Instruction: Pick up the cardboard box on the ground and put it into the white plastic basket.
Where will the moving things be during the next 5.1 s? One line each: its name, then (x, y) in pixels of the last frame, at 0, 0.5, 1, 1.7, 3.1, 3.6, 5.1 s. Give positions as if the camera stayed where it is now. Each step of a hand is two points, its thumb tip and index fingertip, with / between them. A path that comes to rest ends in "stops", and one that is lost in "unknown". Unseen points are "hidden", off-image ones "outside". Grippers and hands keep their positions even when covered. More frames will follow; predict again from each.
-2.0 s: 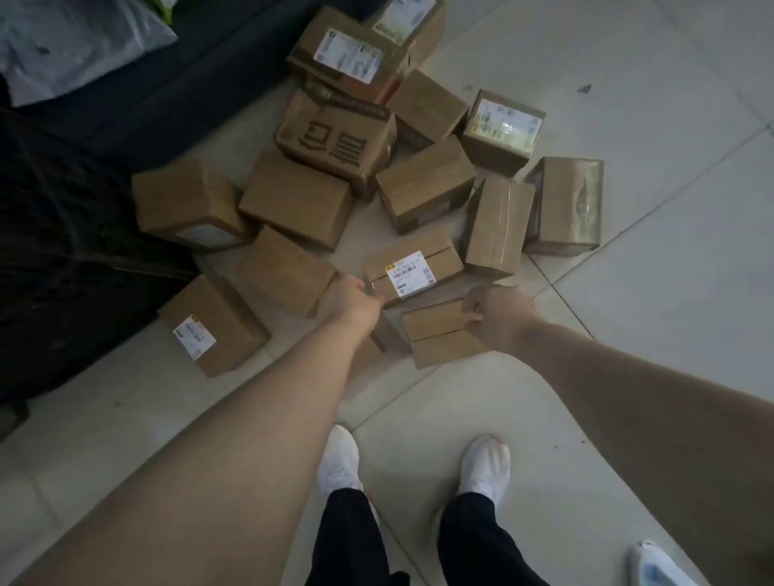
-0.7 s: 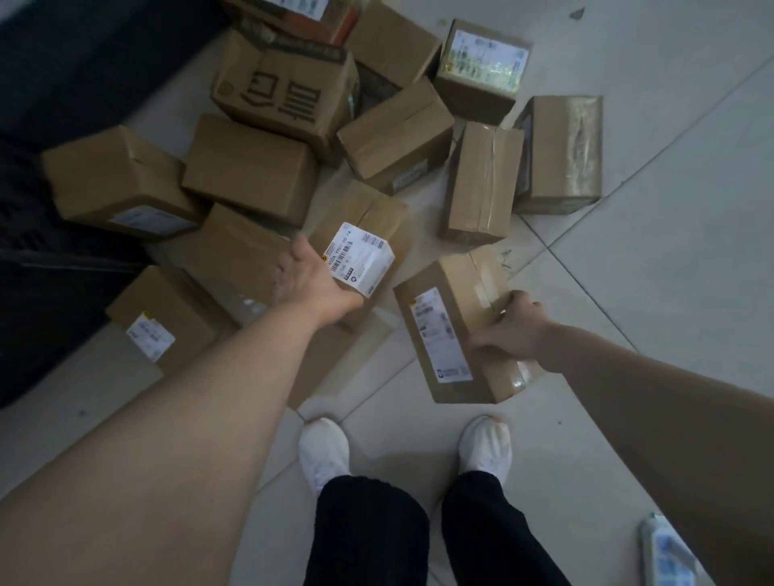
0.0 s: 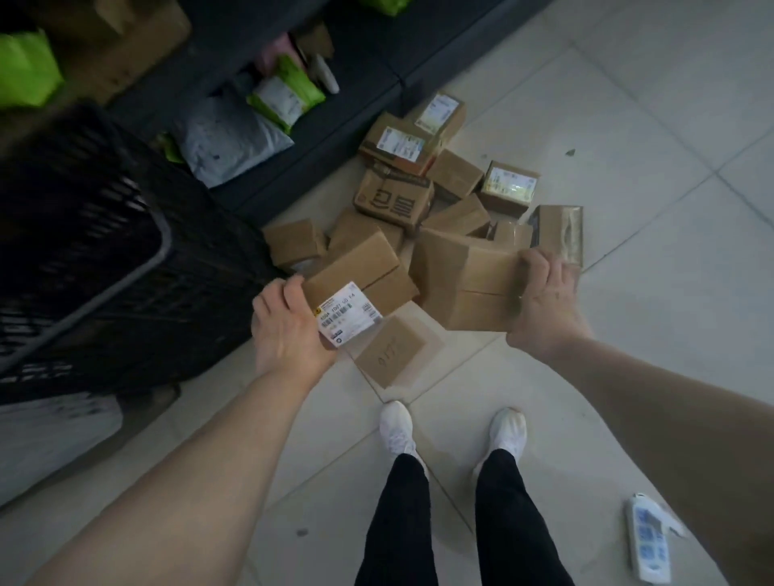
small cardboard box with white label, marked 2617: (359, 290) (119, 298) outside outside outside outside outside
taped cardboard box marked 2612: (472, 282) (380, 243) (90, 211) outside outside outside outside
left hand: (345, 350)/(293, 286) (141, 365)/(69, 273) outside outside outside outside outside
right hand: (511, 332)/(523, 254) (448, 307)/(402, 221) (295, 280)/(91, 194) outside outside outside outside

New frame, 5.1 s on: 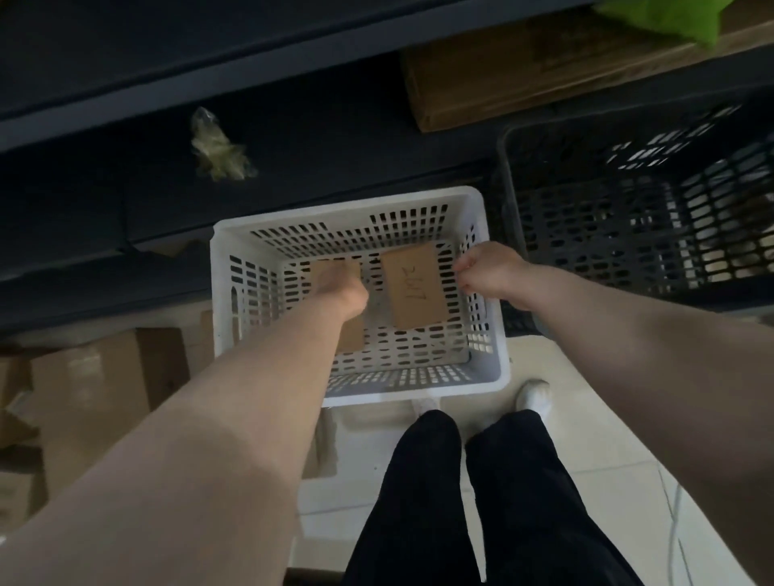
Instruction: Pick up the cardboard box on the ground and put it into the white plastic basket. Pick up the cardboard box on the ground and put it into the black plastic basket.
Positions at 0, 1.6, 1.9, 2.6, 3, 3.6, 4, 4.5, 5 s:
small cardboard box with white label, marked 2617: (414, 286) (429, 269) (437, 270) hidden hidden hidden hidden hidden hidden
taped cardboard box marked 2612: (337, 304) (372, 277) (387, 284) stops
left hand: (346, 285)/(341, 276) (353, 303)/(336, 283) (404, 287)/(416, 290) outside outside outside outside outside (693, 373)/(679, 363)
right hand: (469, 275)/(454, 272) (430, 300)/(430, 303) (460, 287)/(455, 284) outside outside outside outside outside (745, 413)/(716, 381)

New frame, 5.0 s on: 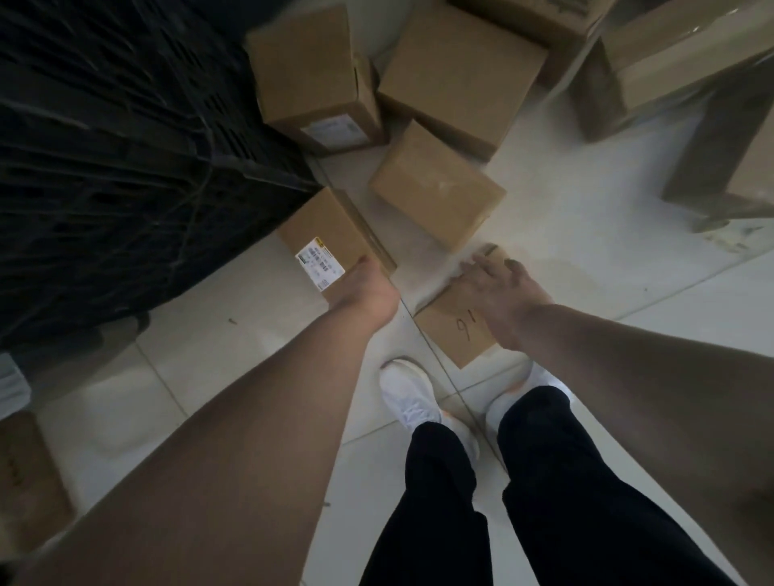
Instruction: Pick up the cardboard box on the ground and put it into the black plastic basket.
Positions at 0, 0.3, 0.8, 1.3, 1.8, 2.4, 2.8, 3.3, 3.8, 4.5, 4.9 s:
cardboard box marked 2616: (469, 314) (479, 308) (561, 269) (542, 228) (542, 231) (579, 185) hidden hidden hidden outside outside
taped cardboard box with long side label: (437, 184) (437, 184) (431, 188) (409, 204) (427, 230) (381, 229) hidden hidden hidden hidden outside
left hand: (374, 284)/(372, 266) (389, 260)/(383, 242) (442, 218)/(413, 192) (479, 207)/(452, 179) (488, 228)/(381, 217) (426, 377)/(255, 140) unknown
right hand: (499, 315)/(456, 271) (494, 323)/(445, 272) (561, 315)/(597, 222) (537, 260)/(614, 180) (532, 265)/(627, 189) (619, 304)/outside unknown

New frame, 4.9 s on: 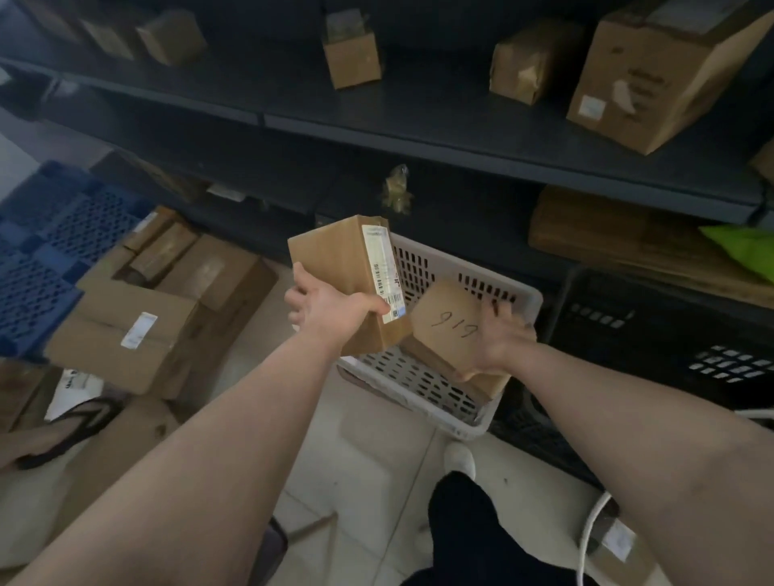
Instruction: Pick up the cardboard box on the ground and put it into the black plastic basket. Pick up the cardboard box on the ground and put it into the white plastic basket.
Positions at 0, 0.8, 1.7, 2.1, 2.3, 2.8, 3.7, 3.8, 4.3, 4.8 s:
cardboard box marked 2616: (457, 335) (431, 360) (452, 385) stops
taped cardboard box with long side label: (351, 282) (376, 311) (483, 317) (588, 335) (579, 363) (588, 375) stops
left hand: (385, 302)/(297, 263) (402, 302)/(347, 273) (491, 317)/(466, 264) (649, 348)/(585, 282) (664, 346)/(624, 313) outside outside outside outside (664, 583)/(614, 529)
right hand: (451, 378)/(488, 290) (442, 396)/(453, 343) (527, 322)/(531, 307) (698, 454)/(701, 442) (729, 514)/(730, 500) outside outside outside outside outside

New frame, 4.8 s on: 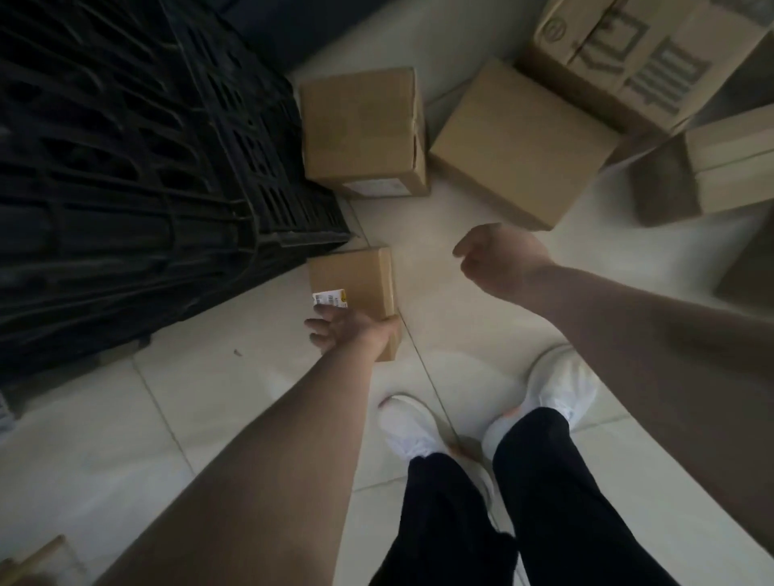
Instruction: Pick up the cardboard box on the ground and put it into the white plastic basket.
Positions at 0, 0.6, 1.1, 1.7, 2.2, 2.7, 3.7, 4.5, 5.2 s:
small cardboard box with white and yellow sticker: (353, 300) (362, 299) (396, 346) (405, 151) hidden hidden outside stops
cube-shaped cardboard box marked 2615: (364, 132) (348, 121) (553, 156) hidden hidden hidden hidden hidden hidden
left hand: (399, 315)/(314, 311) (400, 304)/(321, 304) (449, 385)/(331, 360) unknown
right hand: (473, 259)/(453, 252) (383, 190)/(367, 49) (497, 302)/(576, 137) unknown

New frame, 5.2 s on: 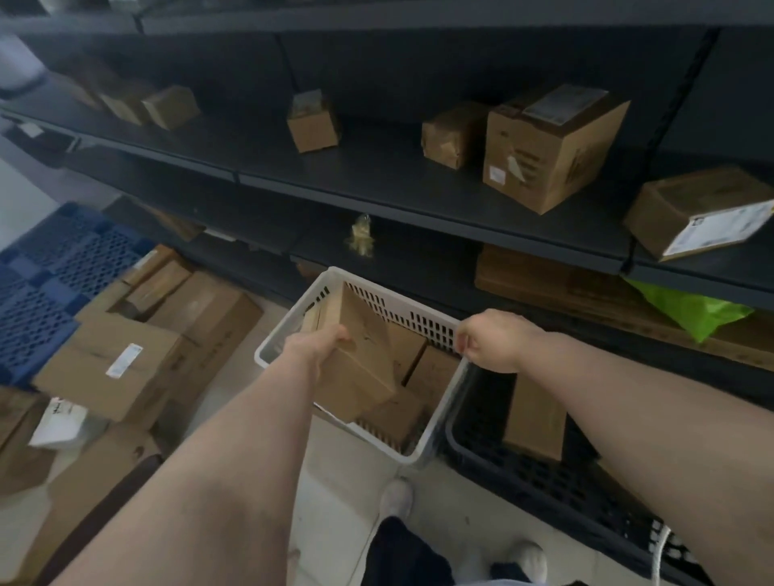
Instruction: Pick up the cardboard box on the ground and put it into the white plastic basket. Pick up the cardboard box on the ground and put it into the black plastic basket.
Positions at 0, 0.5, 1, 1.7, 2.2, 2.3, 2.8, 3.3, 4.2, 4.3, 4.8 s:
cube-shaped cardboard box marked 2615: (348, 350) (272, 283) (272, 283) hidden hidden hidden hidden hidden hidden hidden hidden
left hand: (358, 335)/(324, 345) (294, 292)/(289, 301) (358, 285)/(361, 288) outside outside outside outside outside outside outside outside
right hand: (464, 348)/(453, 348) (387, 324)/(381, 328) (431, 332)/(423, 333) outside outside outside outside outside outside outside outside

